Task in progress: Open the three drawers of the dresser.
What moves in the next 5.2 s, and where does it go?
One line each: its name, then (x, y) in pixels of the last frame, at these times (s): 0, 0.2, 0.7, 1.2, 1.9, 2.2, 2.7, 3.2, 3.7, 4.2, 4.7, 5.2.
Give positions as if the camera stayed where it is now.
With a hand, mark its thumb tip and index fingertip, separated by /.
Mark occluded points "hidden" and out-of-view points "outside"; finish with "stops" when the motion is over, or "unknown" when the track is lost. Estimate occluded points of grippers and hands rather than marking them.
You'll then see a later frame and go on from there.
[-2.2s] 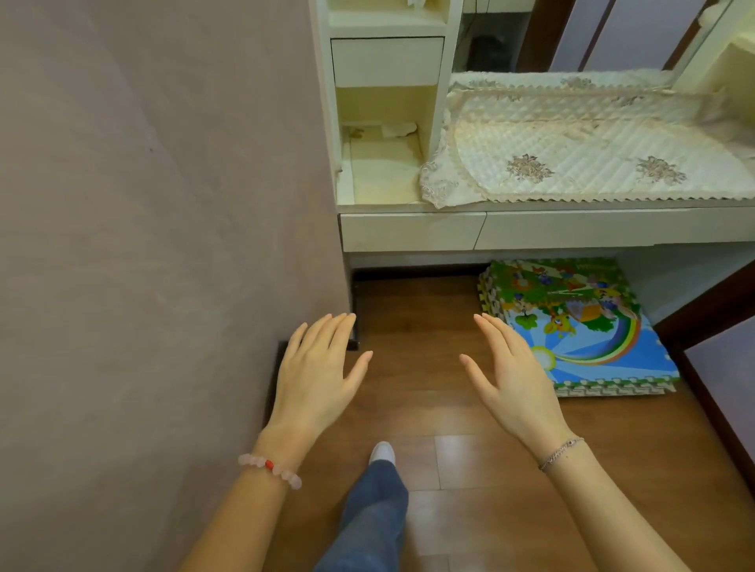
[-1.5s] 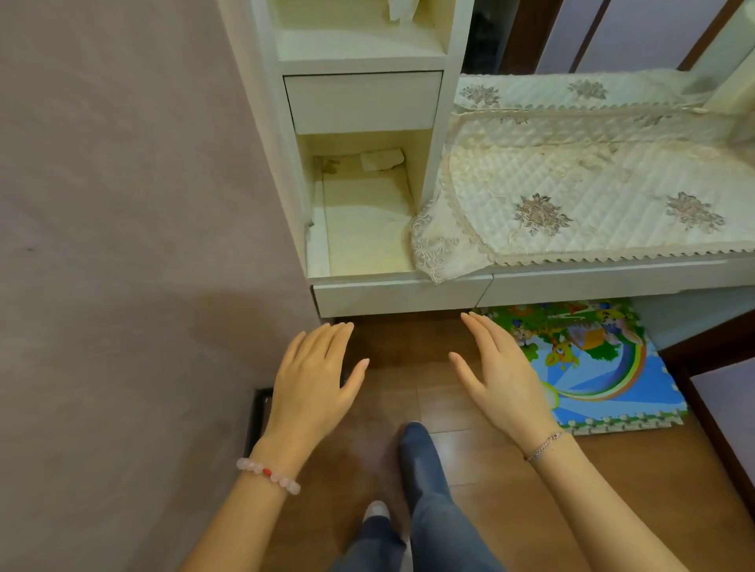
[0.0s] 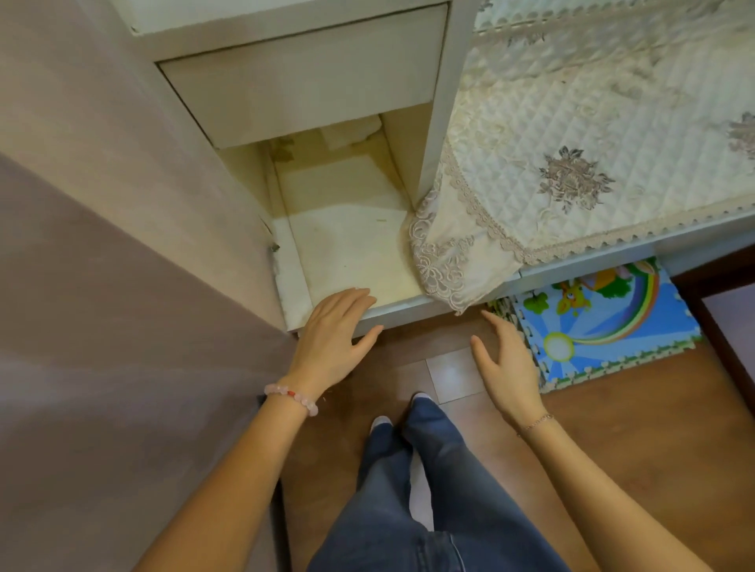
small cream drawer with wooden bottom: (407, 311) (407, 311) (398, 314) (412, 317) (437, 375) (444, 397) (439, 397) stops
left hand: (378, 326)/(371, 297) (368, 329)/(363, 296) (362, 333)/(359, 296) (365, 338)/(359, 298) (372, 375)/(361, 324) (386, 424)/(381, 376) (367, 470)/(359, 428) (362, 497)/(351, 449) (390, 473)/(376, 426) (384, 428)/(371, 390) (399, 400)/(385, 366) (469, 397)/(443, 369)
right hand: (473, 337)/(482, 309) (441, 333)/(439, 326) (427, 320)/(406, 322) (438, 334)/(406, 331) (485, 443)/(432, 427) (496, 474)/(440, 455) (497, 481)/(443, 460) (522, 494)/(478, 472) (496, 462)/(513, 416) (463, 403)/(473, 361) (492, 372)/(497, 332) (544, 354)/(535, 315)

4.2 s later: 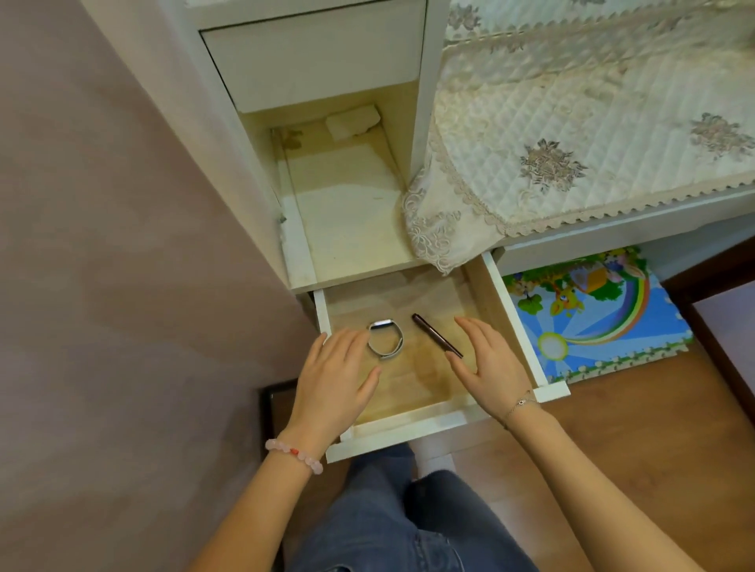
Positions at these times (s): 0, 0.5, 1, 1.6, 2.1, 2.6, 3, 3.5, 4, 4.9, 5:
wide cream drawer: (602, 238) (602, 238) (602, 238) (602, 238) (602, 238) (610, 244) (619, 241) (633, 271) (645, 298) (633, 291) (633, 291)
left hand: (375, 369)/(364, 336) (389, 344)/(377, 315) (453, 343)/(429, 319) (540, 270)/(521, 244) (574, 229)/(570, 204) (562, 240)/(566, 207) (566, 250)/(564, 212) (564, 263)/(559, 222) (566, 263)/(562, 223) (667, 351)/(649, 311) (679, 359)/(658, 316)
right hand: (447, 351)/(457, 316) (474, 325)/(479, 290) (522, 310)/(514, 277) (585, 271)/(585, 241) (601, 260)/(598, 256) (585, 262)/(551, 264) (597, 272)/(554, 269) (636, 330)/(582, 319) (661, 374)/(607, 365) outside/(754, 349) outside

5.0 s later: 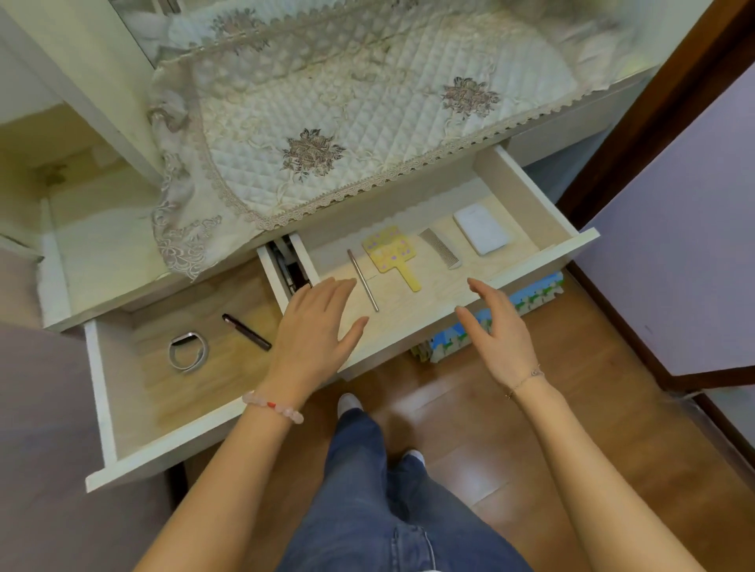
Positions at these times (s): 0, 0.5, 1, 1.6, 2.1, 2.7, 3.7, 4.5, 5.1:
small cream drawer with wooden bottom: (569, 121) (569, 121) (569, 121) (569, 121) (569, 121) (569, 121) (569, 121) (575, 138) (601, 159)
left hand: (364, 316)/(351, 280) (362, 311)/(348, 270) (396, 289)/(389, 243) (585, 269)/(584, 229) (705, 211)/(698, 175) (660, 127)/(638, 108) (564, 113)/(553, 92) (572, 123)/(555, 97) (570, 135)/(561, 101)
right hand: (458, 305)/(467, 275) (458, 302)/(471, 253) (492, 291)/(519, 237) (701, 300)/(752, 255) outside (724, 118)/(726, 93) (596, 128)/(577, 139) (592, 159)/(561, 164) (641, 202)/(600, 209)

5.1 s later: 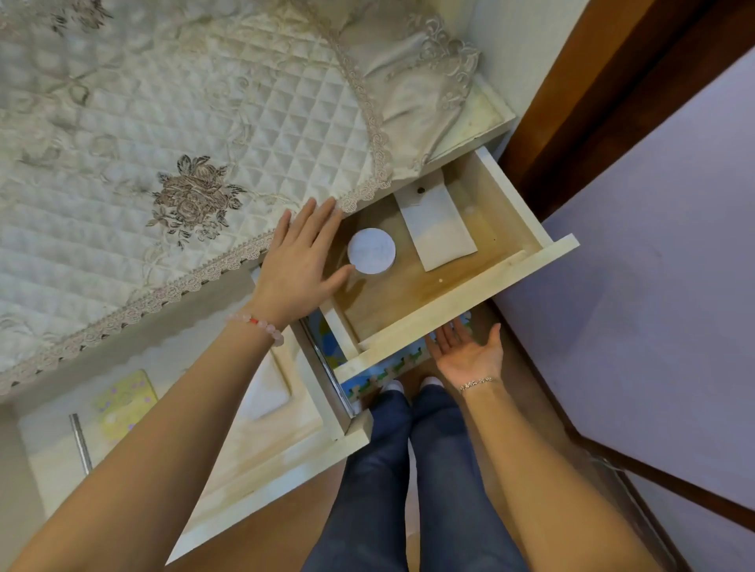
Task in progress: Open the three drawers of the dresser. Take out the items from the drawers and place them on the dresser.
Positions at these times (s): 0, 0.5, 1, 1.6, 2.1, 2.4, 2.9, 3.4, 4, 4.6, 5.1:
small cream drawer with wooden bottom: (436, 259) (442, 268) (428, 272) stops
round white jar: (372, 251) (372, 251) (372, 251) (372, 251) (372, 251) (372, 251) (372, 251) (372, 251) (381, 266) (390, 260) (355, 227)
beige snap pouch: (434, 221) (434, 221) (434, 221) (434, 221) (434, 221) (434, 221) (434, 221) (434, 221) (440, 235) (445, 237) (463, 225)
left hand: (351, 262)/(337, 204) (353, 262)/(337, 206) (363, 288)/(342, 232) (371, 362)/(343, 305) (365, 344)/(344, 297) (366, 307)/(346, 266) (407, 284)/(377, 262) (389, 258)/(358, 243) (397, 276)/(355, 261) (380, 268)/(359, 260) (338, 237)/(321, 223)
right hand: (493, 318)/(448, 315) (501, 329)/(457, 326) (543, 328)/(501, 322) (530, 314)/(529, 255) (486, 287)/(492, 233) (474, 251)/(477, 205) (476, 212)/(468, 180) (442, 216)/(444, 181) (435, 242)/(454, 219) (445, 238)/(450, 231) (466, 224)/(471, 211)

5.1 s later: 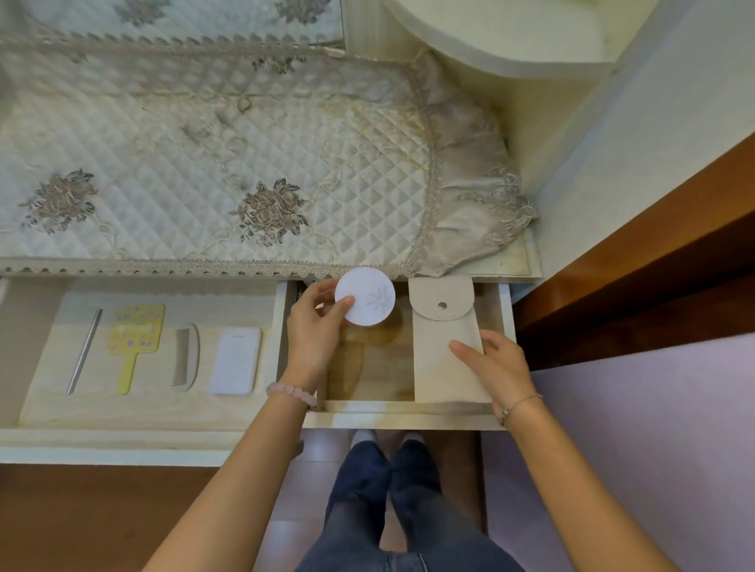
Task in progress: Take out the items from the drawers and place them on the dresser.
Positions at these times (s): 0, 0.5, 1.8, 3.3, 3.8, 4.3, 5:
round white jar: (365, 296) (357, 248) (362, 220) (360, 208) stops
beige snap pouch: (447, 340) (457, 305) (431, 201) (422, 198) stops
left hand: (347, 297)/(341, 280) (338, 246)/(331, 231) (344, 220)/(338, 208) (361, 317)/(345, 288) (315, 379)/(293, 345) (201, 417)/(176, 385) (88, 350)/(79, 317)
right hand: (451, 340)/(461, 332) (461, 301)/(470, 291) (445, 218)/(445, 200) (425, 310)/(438, 271) (403, 351)/(412, 301) (301, 365)/(303, 311) (168, 344)/(192, 300)

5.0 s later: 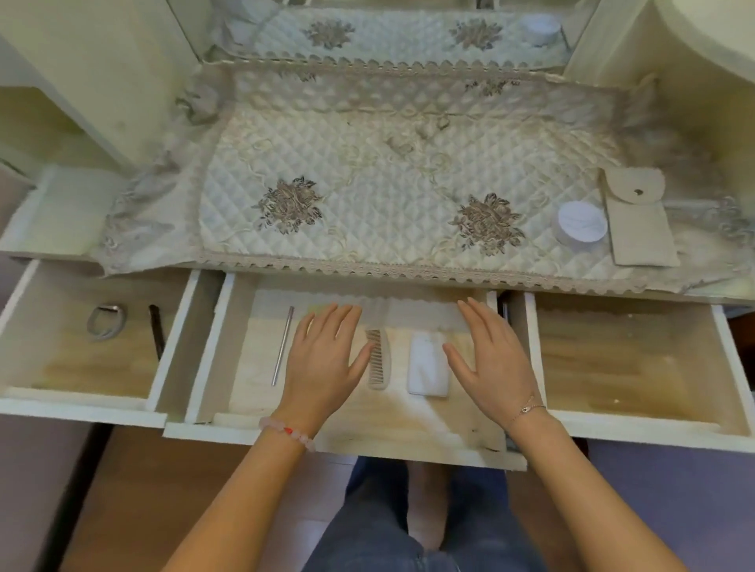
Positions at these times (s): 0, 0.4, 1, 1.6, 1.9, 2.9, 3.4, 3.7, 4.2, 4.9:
beige comb: (379, 359) (379, 359) (379, 359) (377, 355) (377, 357) (410, 214) (456, 219) stops
white rectangular power bank: (428, 364) (428, 364) (428, 364) (424, 361) (426, 362) (480, 220) (510, 223) stops
left hand: (365, 344)/(352, 313) (363, 364)/(352, 336) (388, 361)/(361, 344) (387, 362)/(371, 354) (380, 362)/(372, 353) (402, 224)/(402, 212) (446, 232)/(448, 221) (452, 230)/(448, 225) (415, 273)/(409, 253) (325, 394)/(307, 366)
right hand: (447, 344)/(462, 303) (434, 359)/(448, 324) (414, 367)/(449, 349) (411, 366)/(443, 359) (416, 364)/(441, 363) (492, 231)/(497, 217) (523, 231)/(531, 226) (523, 232)/(531, 230) (490, 271)/(517, 242) (407, 382)/(417, 340)

